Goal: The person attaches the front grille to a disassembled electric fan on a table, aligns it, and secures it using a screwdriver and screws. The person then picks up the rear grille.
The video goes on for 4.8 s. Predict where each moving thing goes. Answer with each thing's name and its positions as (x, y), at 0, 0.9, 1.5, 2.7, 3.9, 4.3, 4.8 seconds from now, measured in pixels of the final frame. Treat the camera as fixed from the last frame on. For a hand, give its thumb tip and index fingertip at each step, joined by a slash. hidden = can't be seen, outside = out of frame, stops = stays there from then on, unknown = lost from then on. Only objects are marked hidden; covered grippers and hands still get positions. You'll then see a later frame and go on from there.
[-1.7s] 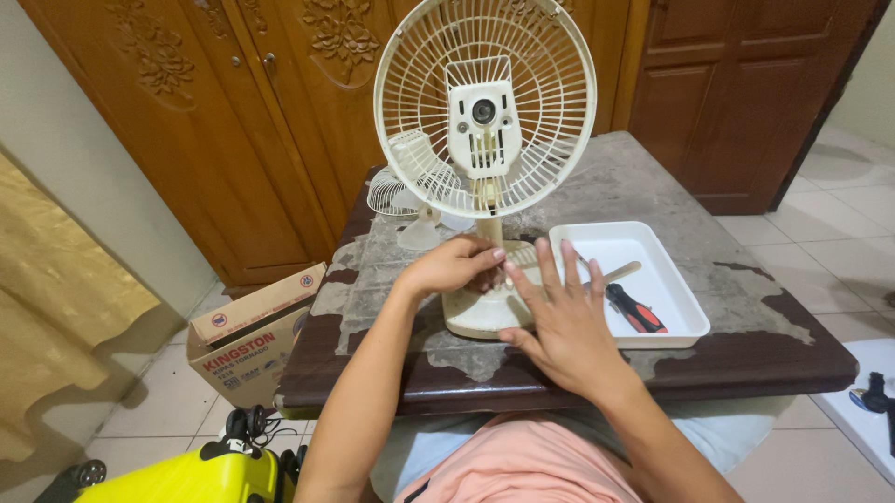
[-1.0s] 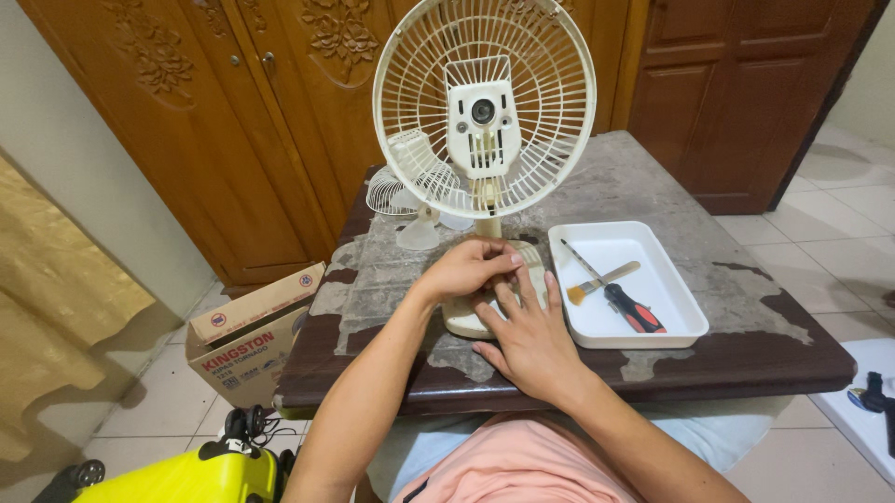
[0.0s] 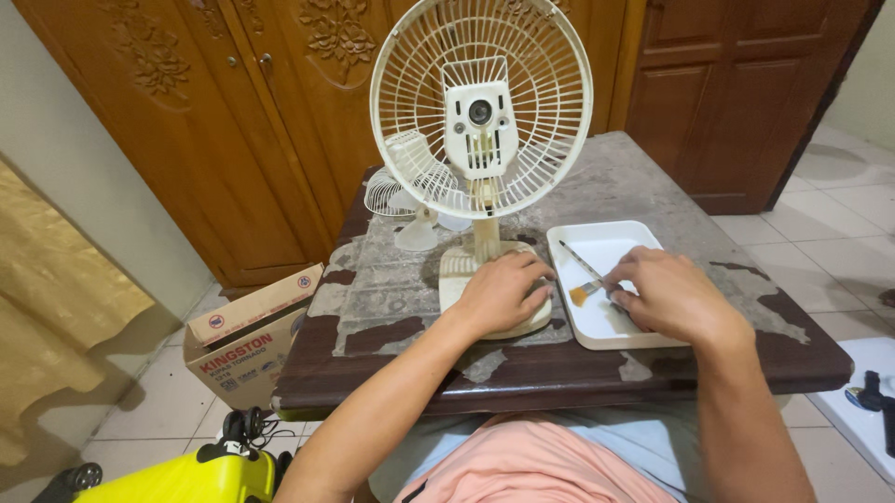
small metal screw: hidden hidden (566, 271) hidden (506, 129) (508, 133) hidden
left hand: (548, 293)/(550, 278) (551, 292)/(551, 279) (560, 279)/(565, 264) (529, 183)/(532, 169) (515, 134)/(509, 125) (515, 139)/(509, 128) (512, 137)/(504, 132)
right hand: (620, 297)/(610, 288) (634, 308)/(628, 303) (573, 276)/(570, 266) (606, 252)/(614, 250) stops

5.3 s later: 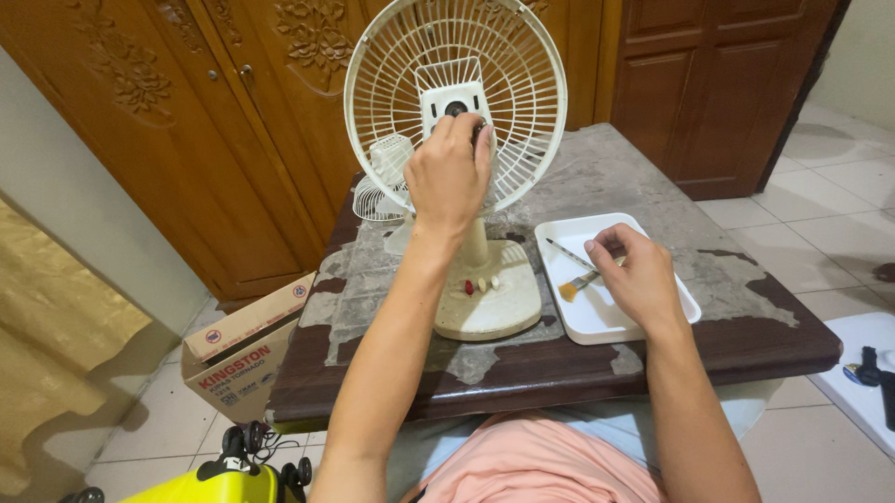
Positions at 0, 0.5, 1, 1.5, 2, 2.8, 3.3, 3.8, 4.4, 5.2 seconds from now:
red and black screwdriver: (582, 261) (582, 261) (582, 261) (607, 281) (613, 261) (562, 188) (482, 210) (470, 217) (455, 218) (352, 238)
left hand: (489, 127)/(477, 124) (486, 122)/(478, 124) (482, 125)/(475, 121) (486, 134)/(480, 119) (488, 158)/(477, 134) (435, 192)/(359, 168) stops
right hand: (590, 245)/(598, 244) (591, 246)/(599, 243) (596, 248)/(609, 243) (623, 300)/(612, 269) (629, 270)/(628, 249) (652, 205)/(662, 180) (611, 221)/(618, 199) (609, 221)/(616, 199) (600, 215)/(608, 193) (583, 213)/(583, 188)

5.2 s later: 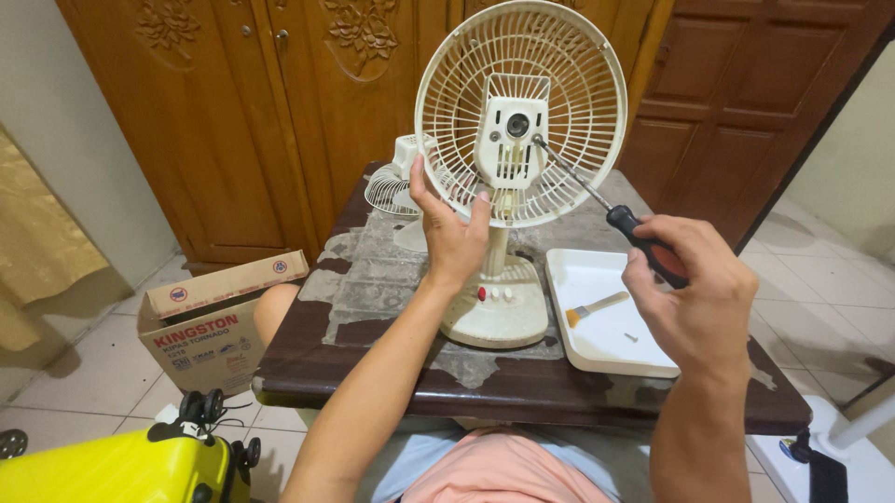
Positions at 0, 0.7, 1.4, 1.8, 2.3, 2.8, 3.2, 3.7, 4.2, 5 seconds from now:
red and black screwdriver: (620, 218) (600, 185) (614, 147) (613, 156) (612, 165) (616, 165) (601, 198) stops
right hand: (636, 247)/(642, 224) (619, 218)/(616, 189) (634, 150)/(666, 119) (633, 167)/(671, 134) (643, 193)/(687, 139) (654, 174)/(691, 151) (621, 238)/(651, 215) (605, 252)/(644, 213) (633, 255)/(668, 222) (635, 255)/(671, 232)

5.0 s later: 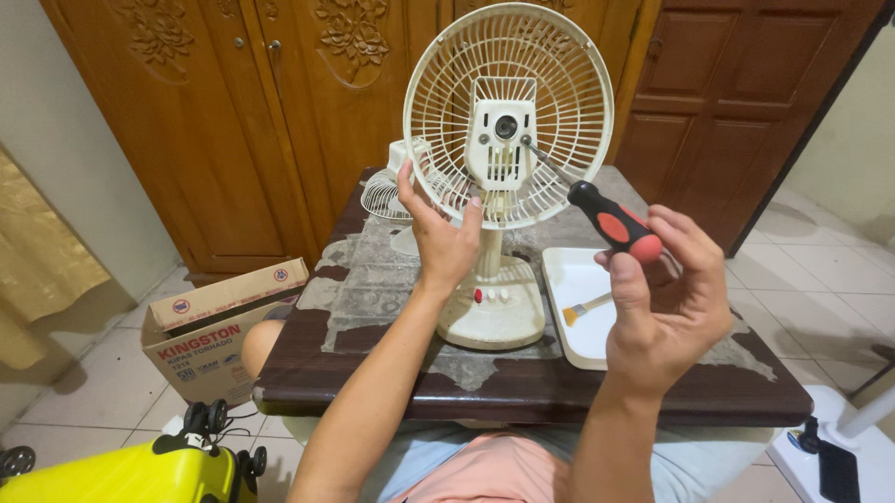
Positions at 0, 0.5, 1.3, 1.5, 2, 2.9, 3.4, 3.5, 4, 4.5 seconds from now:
right hand: (621, 253)/(656, 229) (635, 252)/(664, 231) (631, 251)/(675, 251) (628, 248)/(659, 243) (594, 264)/(637, 251) (626, 250)/(661, 238) (617, 255)/(659, 248) (627, 260)/(667, 247) (626, 245)/(655, 226) (638, 251)/(661, 231)

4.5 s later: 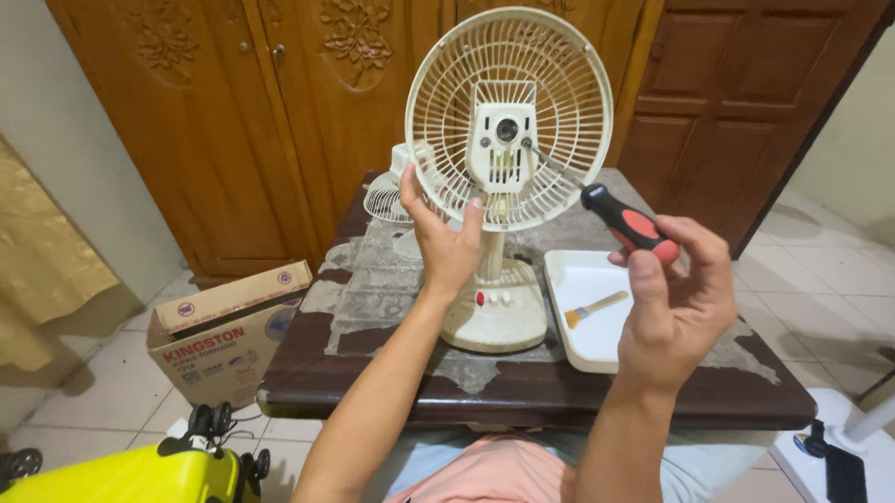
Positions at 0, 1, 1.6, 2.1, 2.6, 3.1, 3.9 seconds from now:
left hand: (474, 203)/(409, 162) (386, 366)/(392, 364) (288, 327)/(291, 324) (321, 302)/(315, 291) (301, 308)/(302, 307) (322, 317)/(319, 313) (394, 277)/(356, 228)
right hand: (639, 252)/(662, 231) (631, 251)/(660, 237) (627, 247)/(657, 233) (621, 247)/(653, 230) (619, 251)/(652, 232) (619, 252)/(651, 231) (615, 254)/(645, 238)

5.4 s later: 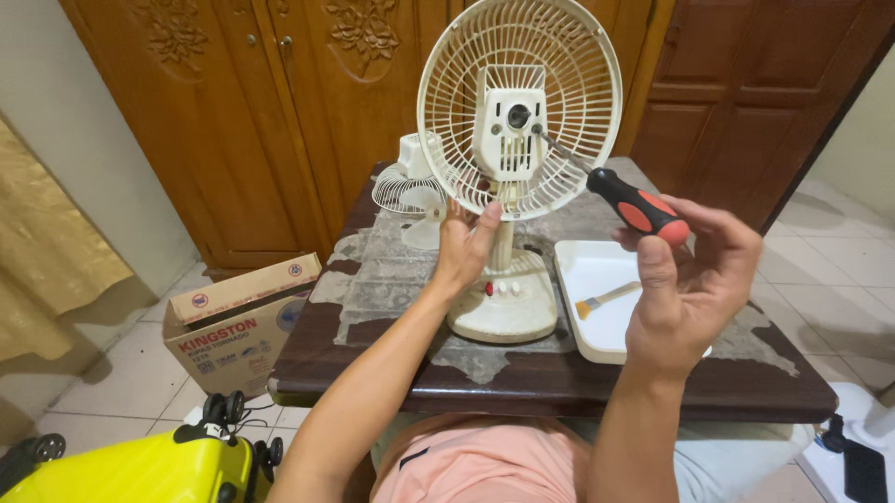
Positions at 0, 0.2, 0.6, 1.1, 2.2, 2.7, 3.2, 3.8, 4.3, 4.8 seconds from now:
red and black screwdriver: (603, 182) (601, 180) (599, 182) (601, 178) (609, 184) (604, 185) (600, 181) (598, 177) (610, 144) (605, 139)
right hand: (648, 240)/(695, 212) (644, 238)/(667, 210) (651, 241)/(675, 219) (655, 243)/(678, 216) (677, 242)/(694, 216) (655, 243)/(691, 231) (653, 239)/(683, 220) (651, 235)/(678, 218) (670, 156)/(691, 141) (656, 143)/(704, 128)

